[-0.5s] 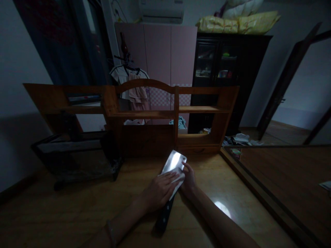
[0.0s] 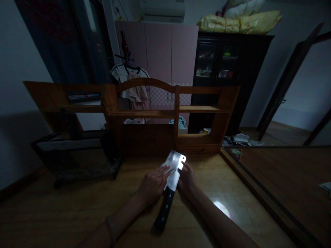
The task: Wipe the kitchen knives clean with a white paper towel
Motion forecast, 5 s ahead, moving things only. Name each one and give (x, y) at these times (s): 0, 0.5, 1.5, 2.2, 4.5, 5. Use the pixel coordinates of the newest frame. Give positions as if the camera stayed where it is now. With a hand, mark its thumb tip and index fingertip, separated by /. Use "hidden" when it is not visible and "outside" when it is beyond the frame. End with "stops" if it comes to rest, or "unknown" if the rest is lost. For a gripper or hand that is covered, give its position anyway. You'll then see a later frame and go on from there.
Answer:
white paper towel: (168, 175) (177, 183) (176, 182) (170, 176) stops
left hand: (167, 178)/(176, 171) (171, 186)/(182, 188) (171, 186)/(182, 187) (169, 183)/(179, 176) unknown

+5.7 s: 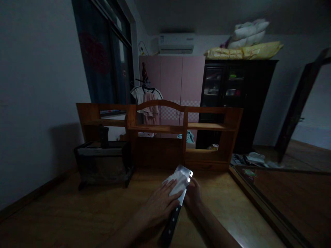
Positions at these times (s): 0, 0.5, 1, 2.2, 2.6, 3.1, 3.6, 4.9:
white paper towel: (177, 184) (181, 180) (183, 195) (167, 194) (179, 200) (176, 199) (174, 181) (182, 194)
left hand: (177, 205)/(184, 192) (181, 193)/(188, 181) (182, 201)/(191, 193) (163, 181)/(172, 194) (179, 195)/(190, 196) (176, 194)/(185, 199) (174, 185)/(181, 176) (179, 195)/(190, 197)

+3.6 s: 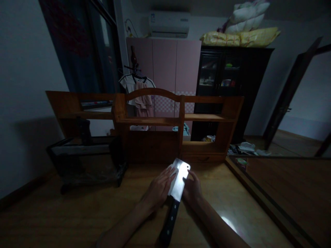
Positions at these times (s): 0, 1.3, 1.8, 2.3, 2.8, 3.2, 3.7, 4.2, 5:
white paper towel: (171, 177) (180, 190) (181, 189) (181, 190) (181, 189) (172, 178) (178, 197) (170, 186) (170, 188)
left hand: (171, 181)/(178, 172) (177, 193)/(190, 194) (178, 193)/(190, 194) (177, 192)/(190, 193) (177, 193)/(190, 194) (174, 184)/(182, 175) (176, 193)/(185, 200) (168, 184)/(178, 183) (172, 185)/(182, 181)

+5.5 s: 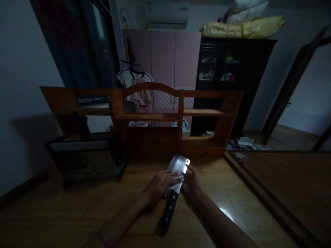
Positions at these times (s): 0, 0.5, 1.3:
left hand: (173, 180)/(183, 181) (169, 175)/(180, 179) (166, 173)/(176, 175)

